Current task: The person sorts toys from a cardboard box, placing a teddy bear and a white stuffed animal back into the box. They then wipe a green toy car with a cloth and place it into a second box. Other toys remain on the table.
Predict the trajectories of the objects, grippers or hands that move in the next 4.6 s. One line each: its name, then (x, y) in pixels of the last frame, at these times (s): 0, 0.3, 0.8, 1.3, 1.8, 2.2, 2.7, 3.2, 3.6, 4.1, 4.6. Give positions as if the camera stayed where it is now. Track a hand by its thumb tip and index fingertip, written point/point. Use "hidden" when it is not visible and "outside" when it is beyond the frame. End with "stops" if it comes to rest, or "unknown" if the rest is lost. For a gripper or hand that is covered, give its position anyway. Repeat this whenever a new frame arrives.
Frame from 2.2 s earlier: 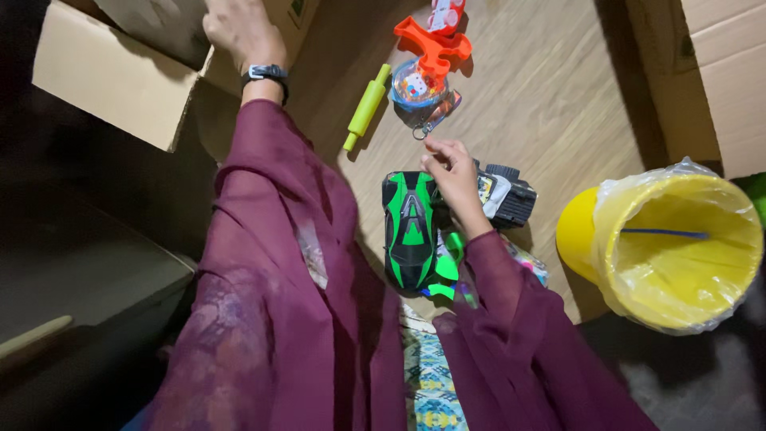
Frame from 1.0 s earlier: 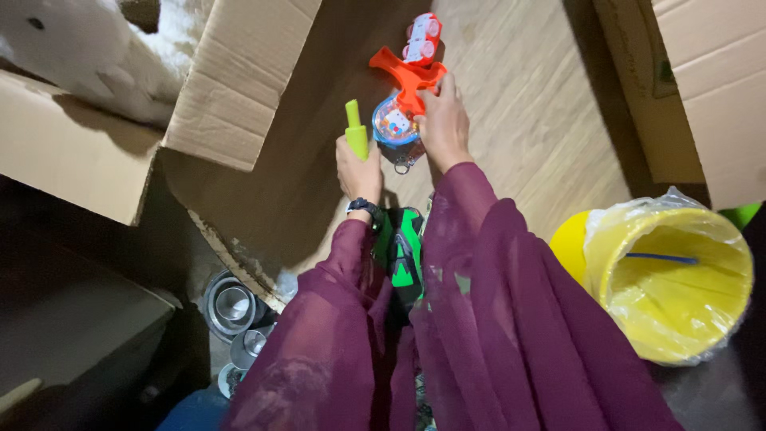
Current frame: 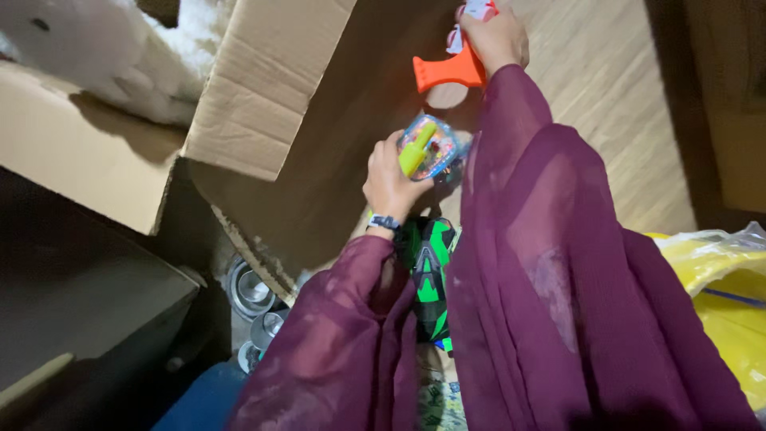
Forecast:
lime toy rolling pin: (414, 153) (393, 177) (445, 330) (429, 276) (434, 281) (439, 285) (484, 275) (498, 274) (510, 285) (501, 288) (502, 283)
round blue and clear picture toy: (431, 147) (421, 196) (486, 401) (455, 288) (462, 255) stops
orange plastic toy frame: (450, 71) (492, 134) (558, 385) (519, 295) stops
red and white toy vehicle: (472, 24) (484, 91) (571, 353) (524, 272) stops
small orange plastic piece: hidden hidden hidden hidden (714, 345) (680, 294) (687, 283) (693, 274) stops
empty open cardboard box: (733, 102) (733, 102) (733, 102) (733, 102) (733, 102) (733, 102) (733, 102) (733, 102) outside outside (748, 36)
left hand: (429, 180)/(402, 134) (416, 207)/(382, 160) (462, 362)/(437, 313) (443, 292)/(425, 271) (451, 299)/(427, 277) (448, 302)/(429, 282) (487, 298)/(483, 271) (497, 292)/(506, 272) (503, 298)/(514, 280) stops
right hand: (464, 18)/(485, 16) (501, 61)/(492, 56) (559, 325)/(566, 303) (547, 264)/(558, 239) (727, 385)/(746, 359) (677, 353)/(689, 328) (636, 312)/(695, 289) outside outside (747, 3)/outside (711, 141)/(699, 122)

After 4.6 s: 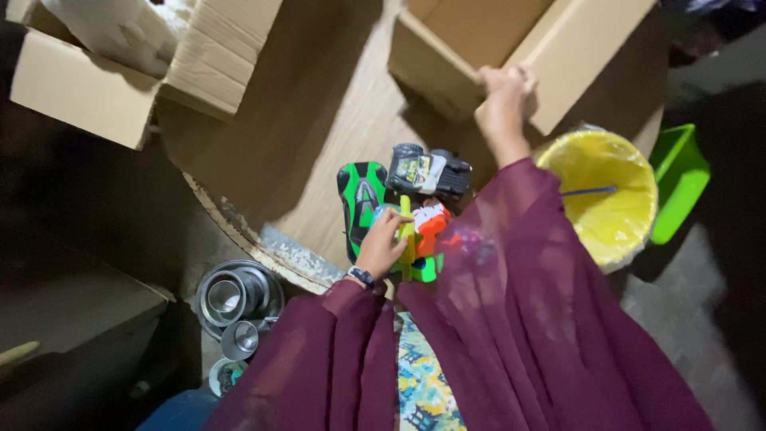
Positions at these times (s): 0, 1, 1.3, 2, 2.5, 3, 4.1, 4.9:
pale purple cloth: hidden hidden hidden hidden hidden (454, 237) (451, 235) (470, 242)
lime toy rolling pin: (407, 236) (384, 234) stops
round blue and clear picture toy: (388, 215) (388, 215) (388, 215) (388, 215) (388, 215) (388, 215) (388, 215) (360, 219)
orange plastic toy frame: (430, 232) (430, 232) (430, 232) (430, 232) (430, 232) (430, 232) (378, 249) (354, 378)
empty open cardboard box: (509, 42) (425, 163) stops
green plastic toy frame: (425, 268) (425, 268) (425, 268) (425, 268) (425, 268) (425, 268) (419, 274) (382, 419)
left hand: (406, 241)/(410, 222) (367, 235)/(346, 213) (352, 227)/(327, 215) (351, 258)/(351, 245) (306, 222)/(320, 207) (264, 183)/(275, 173) (437, 268)/(422, 219) (399, 223)/(376, 190)
right hand: (495, 93)/(481, 81) (442, 263)/(463, 213) (459, 275)/(468, 243) (424, 262)/(431, 237) (433, 243)/(432, 243) (477, 234)/(468, 230) (465, 217)/(462, 227) (526, 240)/(534, 226)

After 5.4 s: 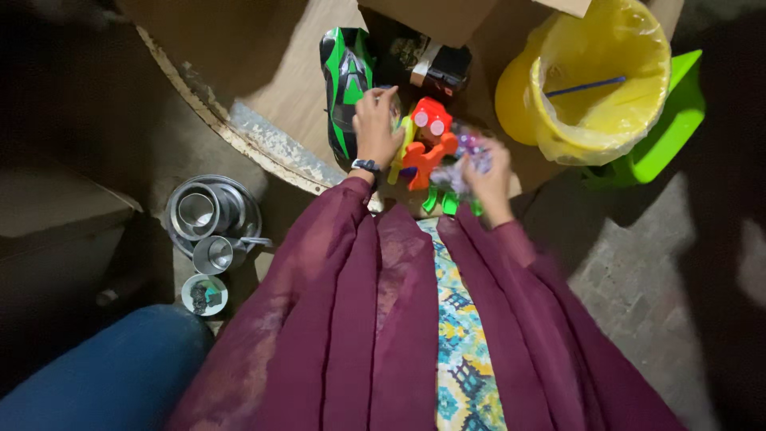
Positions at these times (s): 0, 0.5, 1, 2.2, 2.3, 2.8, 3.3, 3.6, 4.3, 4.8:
green and black toy car: (347, 91) (359, 99) (350, 88) (394, 101) (402, 106) (396, 91) (397, 92) (406, 97) (410, 107) (411, 127)
pale purple cloth: (464, 164) (467, 123) (483, 108) (367, 69) (379, 32) (373, 19) (395, 9) (378, 83) (386, 87) (423, 82)
round blue and clear picture toy: (385, 105) (396, 123) (396, 123) hidden hidden hidden hidden hidden hidden hidden
left hand: (400, 129)/(395, 88) (369, 114)/(329, 107) (355, 101)/(326, 86) (375, 128)/(373, 80) (388, 138)/(379, 84) (368, 125)/(368, 72) (379, 120)/(374, 67) (402, 132)/(392, 82) (412, 136)/(346, 50) (421, 153)/(369, 56)
right hand: (465, 164)/(478, 143) (492, 127)/(512, 77) (510, 88)/(531, 58) (371, 112)/(349, 84) (387, 70)/(363, 39) (391, 77)/(372, 52) (399, 64)/(377, 31) (384, 102)/(384, 98) (403, 98)/(393, 87) (414, 96)/(405, 95)

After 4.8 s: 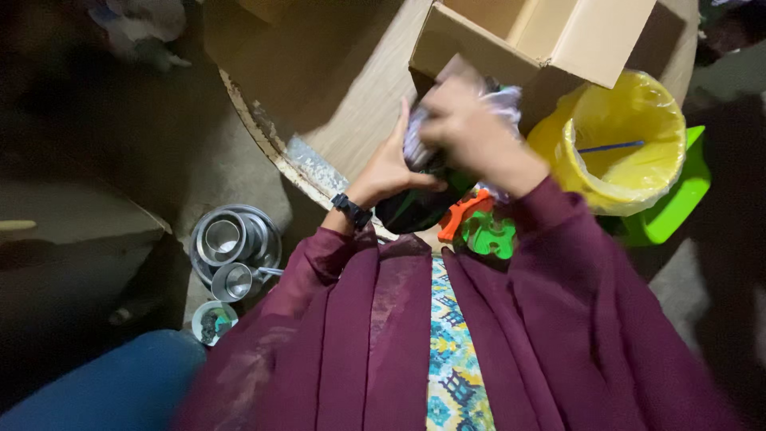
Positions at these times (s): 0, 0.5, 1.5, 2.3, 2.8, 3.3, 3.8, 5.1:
green and black toy car: (433, 162) (426, 131) (398, 102) (417, 107) (406, 99) (397, 90) (413, 102) (375, 131)
pale purple cloth: (449, 122) (454, 73) (448, 104) (496, 125) (386, 167) (370, 179) (388, 190) hidden
left hand: (441, 186)/(399, 98) (403, 151)/(408, 111) (367, 113)/(385, 108) (390, 104)/(402, 82) (372, 94)/(389, 74) (367, 81)/(381, 59) (381, 89)/(397, 82) (296, 98)/(312, 76)
right hand: (439, 134)/(431, 133) (471, 114)/(462, 90) (449, 134)/(450, 126) (551, 146)/(530, 135) (409, 197)/(381, 173) (387, 213)/(367, 197) (405, 210)/(397, 194) (434, 201)/(436, 169)

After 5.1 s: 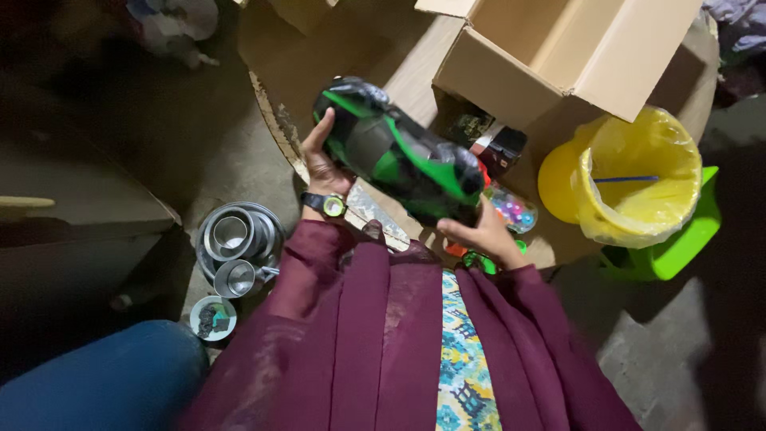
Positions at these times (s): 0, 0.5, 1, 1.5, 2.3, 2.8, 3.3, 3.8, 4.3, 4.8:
green and black toy car: (399, 150) (399, 189) (410, 192) (402, 183) (389, 172) (393, 146) (386, 144) (407, 151) (411, 146) (394, 142)
pale purple cloth: hidden (408, 130) (451, 125) (477, 105) (481, 206) (466, 144) (460, 205) (425, 174) (457, 181) (467, 150)
left hand: (329, 111)/(345, 92) (353, 136)/(379, 115) (370, 137)/(391, 128) (350, 130)/(372, 105) (320, 113)/(337, 100) (324, 108)/(341, 97) (321, 109)/(324, 103) (339, 119)/(348, 114) (350, 122)/(362, 120) (322, 126)/(335, 120)
right hand: (448, 222)/(453, 191) (404, 190)/(399, 142) (452, 161)/(460, 133) (480, 165)/(468, 133) (489, 196)/(483, 175) (448, 193)/(442, 161) (488, 180)/(486, 175) (439, 202)/(426, 180) (410, 189)/(408, 177) (479, 183)/(463, 154)

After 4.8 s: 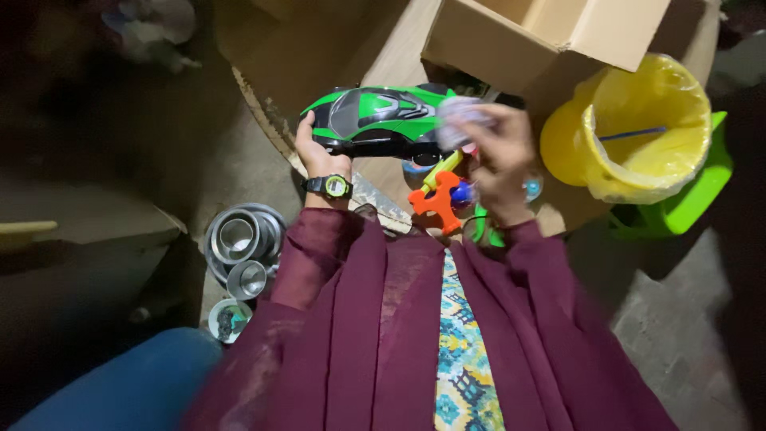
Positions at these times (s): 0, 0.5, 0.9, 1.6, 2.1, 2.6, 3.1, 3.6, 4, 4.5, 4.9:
green and black toy car: (385, 122) (392, 129) (368, 116) (362, 98) (370, 99) (371, 98) (374, 110) (367, 113) (380, 128) (409, 140) (403, 139)
pale purple cloth: (460, 122) (488, 100) (472, 160) (495, 104) (478, 127) (472, 122) (487, 90) (487, 93) (470, 135) (467, 69) (458, 121)
left hand: (309, 113)/(322, 105) (311, 111)/(326, 100) (295, 108)/(313, 93) (284, 106)/(301, 91) (290, 111)/(309, 92) (290, 105)/(310, 86) (288, 93)/(307, 72) (293, 91)/(297, 64) (327, 110)/(326, 65) (388, 115)/(392, 86) (379, 107)/(381, 84)
right hand: (475, 156)/(456, 126) (499, 131)/(487, 94) (506, 173)/(484, 137) (503, 149)/(489, 104) (502, 157)/(484, 119) (492, 149)/(484, 108) (498, 138)/(491, 91) (517, 122)/(511, 86) (505, 141)/(480, 121) (493, 89)/(475, 51) (484, 124)/(469, 102)

